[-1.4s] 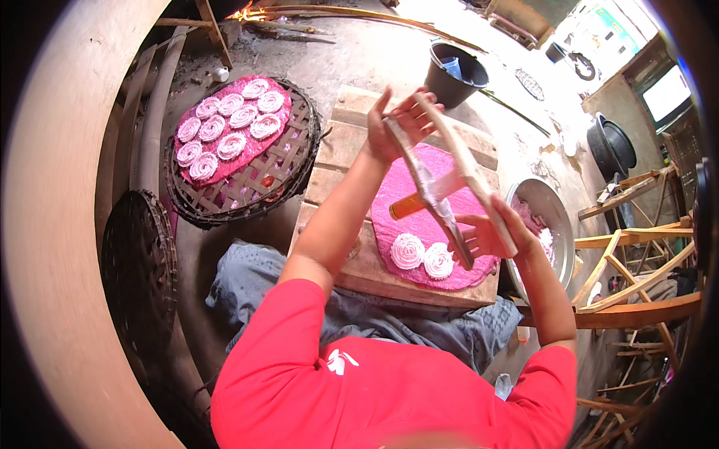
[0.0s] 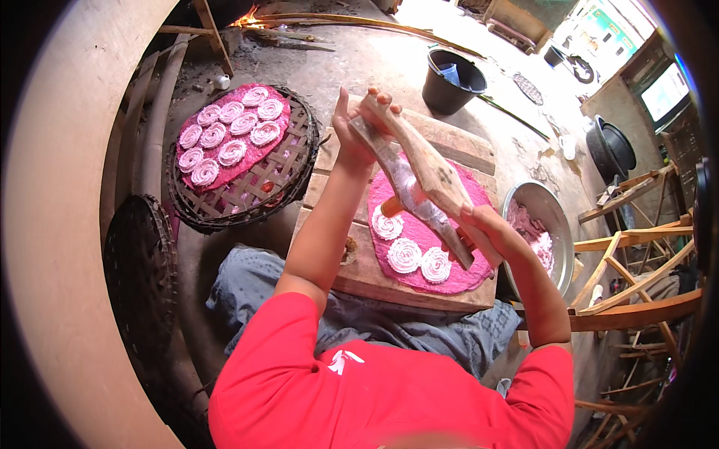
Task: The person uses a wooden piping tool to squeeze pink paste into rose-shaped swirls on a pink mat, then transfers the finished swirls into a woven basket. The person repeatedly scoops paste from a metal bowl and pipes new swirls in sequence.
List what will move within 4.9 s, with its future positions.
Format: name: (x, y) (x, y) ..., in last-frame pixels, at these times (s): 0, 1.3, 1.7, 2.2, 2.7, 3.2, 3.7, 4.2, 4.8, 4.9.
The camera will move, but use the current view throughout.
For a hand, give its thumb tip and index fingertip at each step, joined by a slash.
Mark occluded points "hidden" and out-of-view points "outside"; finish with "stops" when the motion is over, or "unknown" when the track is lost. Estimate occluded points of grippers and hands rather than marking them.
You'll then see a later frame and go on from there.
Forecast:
wooden press barrel with orange nozzle: (413, 196) (436, 189) (447, 205) (448, 201) (443, 211) (447, 206) (453, 209) (470, 219) stops
wooden press plunger with white rod: (434, 177) (464, 177) (462, 184) (467, 184) (456, 197) (464, 194) (472, 197) (484, 208) stops
left hand: (343, 91)/(370, 92) (366, 90)/(409, 96) (383, 118)/(405, 118) (385, 109)/(407, 112) (384, 121)/(401, 125) (385, 115)/(396, 119) (393, 101)/(420, 113) (409, 134)/(436, 142) (416, 133)/(441, 142) (415, 133)/(439, 142)
right hand: (466, 205)/(450, 232) (496, 195)/(457, 222) (491, 201)/(472, 227) (500, 203)/(488, 226) (491, 213)/(473, 244) (457, 213)/(432, 224) (474, 226)/(455, 220) (505, 216)/(497, 246) (511, 219)/(508, 257) (509, 219)/(506, 256)

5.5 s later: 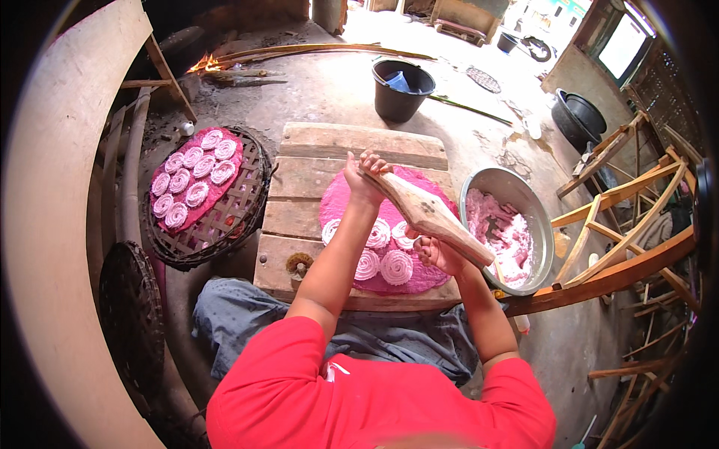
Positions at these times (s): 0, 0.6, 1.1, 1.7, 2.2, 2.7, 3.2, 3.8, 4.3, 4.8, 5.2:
wooden press barrel with orange nozzle: (421, 224) (395, 206) (381, 307) (365, 252) (280, 102) (354, 114) (329, 135) (343, 126) (363, 192) (285, 154) (269, 143)
wooden press plunger with white rod: (431, 214) (410, 193) (390, 307) (462, 250) (387, 159) (364, 168) (356, 171) (359, 168) (282, 174) (224, 214) (201, 224)
long paste spatula: (507, 293) (507, 293) (507, 293) (507, 293) (507, 293) hidden hidden hidden (462, 202) (393, 131) (363, 169)
left hand: (349, 150)/(360, 158) (298, 108)/(340, 118) (408, 324)/(417, 305) (369, 281)/(375, 272) (311, 117)/(300, 97) (383, 128)/(372, 121) (358, 146)/(351, 133) (374, 135)/(367, 125) (382, 191)/(371, 168) (307, 147)/(304, 141) (277, 135)/(274, 133)
right hand: (437, 217)/(413, 231) (468, 222)/(446, 237) (413, 249)/(398, 269) (452, 196)/(460, 171) (478, 191)/(467, 190) (525, 247)/(525, 249) (517, 266)/(520, 266) (522, 261)/(521, 259) (492, 215)/(470, 193) (416, 190)/(410, 139) (390, 230)/(375, 192)

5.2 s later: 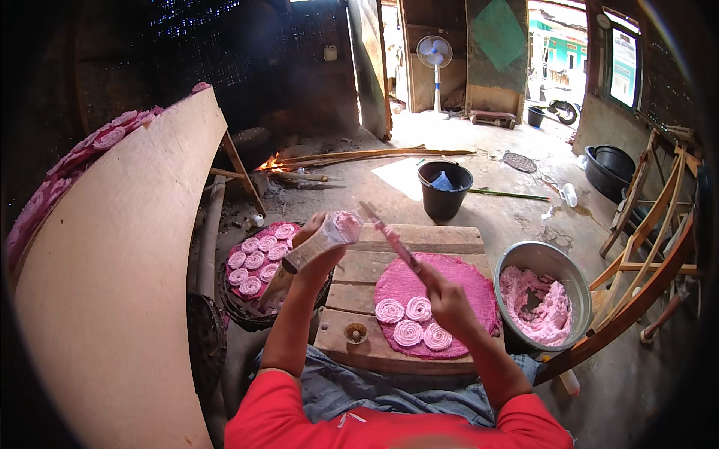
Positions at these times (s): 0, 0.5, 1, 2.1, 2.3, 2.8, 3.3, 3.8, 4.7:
wooden press barrel with orange nozzle: (335, 233) (342, 249) (334, 254) (351, 251) (338, 272) (374, 333) (397, 352) (476, 320) hidden
wooden press plunger with white rod: (279, 286) (275, 248) (269, 268) (423, 333) (437, 327) (440, 308) (427, 333) (522, 303) hidden
long paste spatula: (399, 247) (402, 264) (414, 254) (550, 350) stops
left hand: (341, 228)/(339, 226) (344, 233)/(337, 226) (353, 255)/(340, 240) (362, 261)/(362, 260) (359, 272)/(358, 270) (398, 352)/(401, 333) (415, 373)/(426, 356) (417, 328)/(417, 313) (395, 344)/(399, 340)
right hand: (425, 296)/(413, 268) (437, 281)/(426, 274) (457, 270)/(438, 256) (442, 306)/(402, 320) (467, 306)/(418, 315) (438, 349)/(443, 287) (424, 366)/(429, 312) (520, 351)/(471, 337) unknown

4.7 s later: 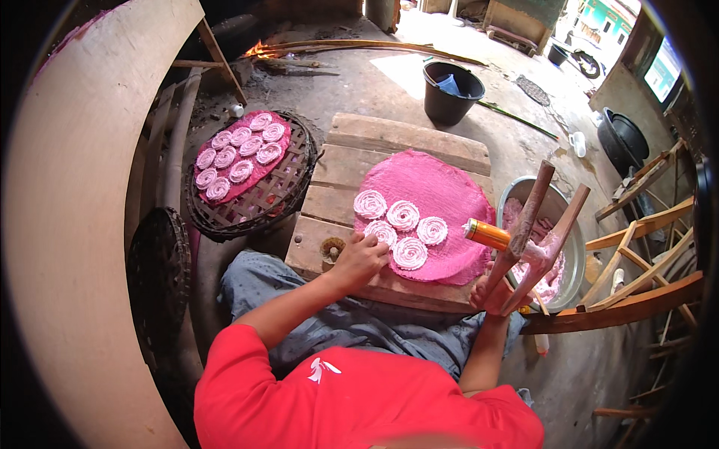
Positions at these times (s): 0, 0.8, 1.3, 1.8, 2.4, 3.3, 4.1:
wooden press barrel with orange nozzle: hidden (547, 248) (536, 248) (525, 244) (421, 287) (404, 234) (401, 220)
wooden press plunger with white rod: hidden (571, 262) (561, 265) (553, 257) (470, 271) (423, 210) (423, 202)
round pink mat: (425, 217) (423, 215) (413, 226) (411, 221) (409, 228) stops
left hand: (378, 266)/(384, 262) (440, 283)/(439, 279) (372, 279)/(381, 271) (423, 320)/(444, 284) (416, 219)/(457, 156) (334, 154)/(357, 150) (342, 143)/(360, 142)

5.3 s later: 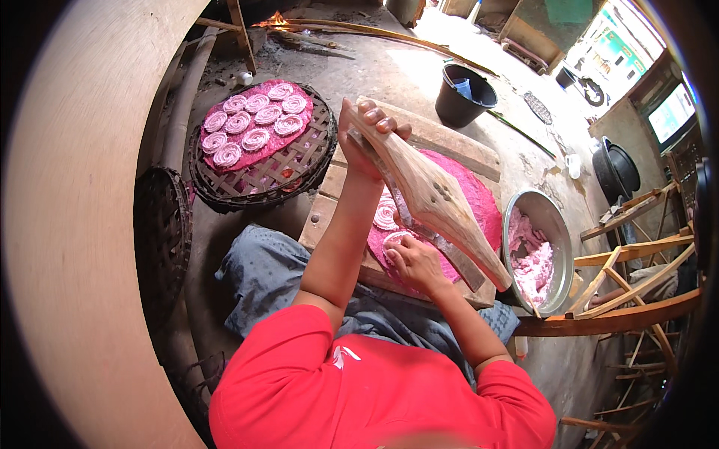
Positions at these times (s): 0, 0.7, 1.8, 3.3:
wooden press barrel with orange nozzle: (410, 216) (448, 239) (446, 247) (479, 233)
wooden press plunger with white rod: (433, 196) (469, 227) (460, 237) (492, 223)
left hand: (343, 101)/(356, 112) (406, 152)/(430, 163) (395, 150)/(414, 165) (438, 152)/(454, 162)
right hand: (396, 250)/(389, 244) (497, 248)/(473, 270) (493, 249)/(464, 268) (521, 237)/(510, 269)

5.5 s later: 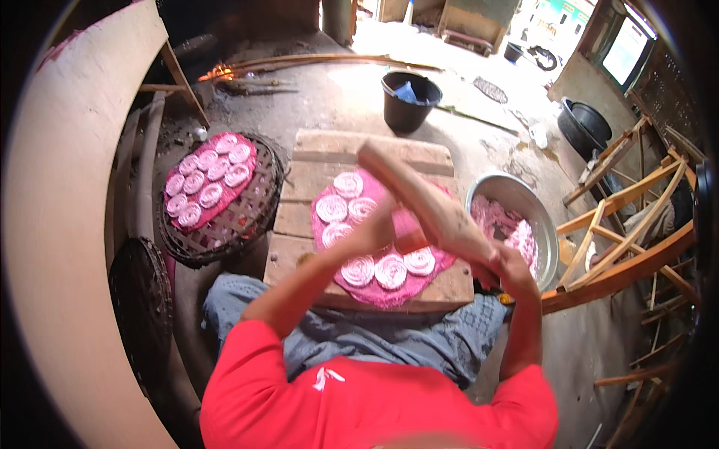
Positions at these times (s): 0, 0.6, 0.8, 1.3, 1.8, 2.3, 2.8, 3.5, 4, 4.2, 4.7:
wooden press barrel with orange nozzle: (433, 233) (397, 277) (394, 257) (327, 186) (392, 136) (413, 116) (423, 125) (416, 130) (411, 134) (356, 108) (321, 188)
wooden press plunger with white rod: (444, 219) (386, 272) (389, 287) (473, 194) (412, 188) (410, 181) (413, 184) (422, 182) (417, 187) (395, 146) (372, 179)
long paste spatula: (526, 304) (526, 304) (526, 304) (526, 304) (523, 301) (420, 289) (426, 299) hidden hidden hidden hidden
left hand: (401, 206)/(414, 187) (394, 297)/(402, 288) (397, 278)/(404, 279) (363, 202)/(358, 180) (423, 148)/(415, 138) (433, 133)/(433, 125) (439, 141)/(441, 135) (436, 145)/(436, 143) (431, 148)/(430, 147) (384, 132)/(389, 117) (329, 186)/(322, 167)
right hand: (492, 253)/(469, 262) (396, 264)/(378, 226) (366, 310)/(348, 277) (557, 185)/(543, 184) (506, 275)/(508, 274) (448, 294)/(448, 282) (453, 303)/(455, 292) (527, 249)/(526, 252) (512, 269)/(512, 269) (525, 258)/(525, 260) (507, 266)/(507, 273)

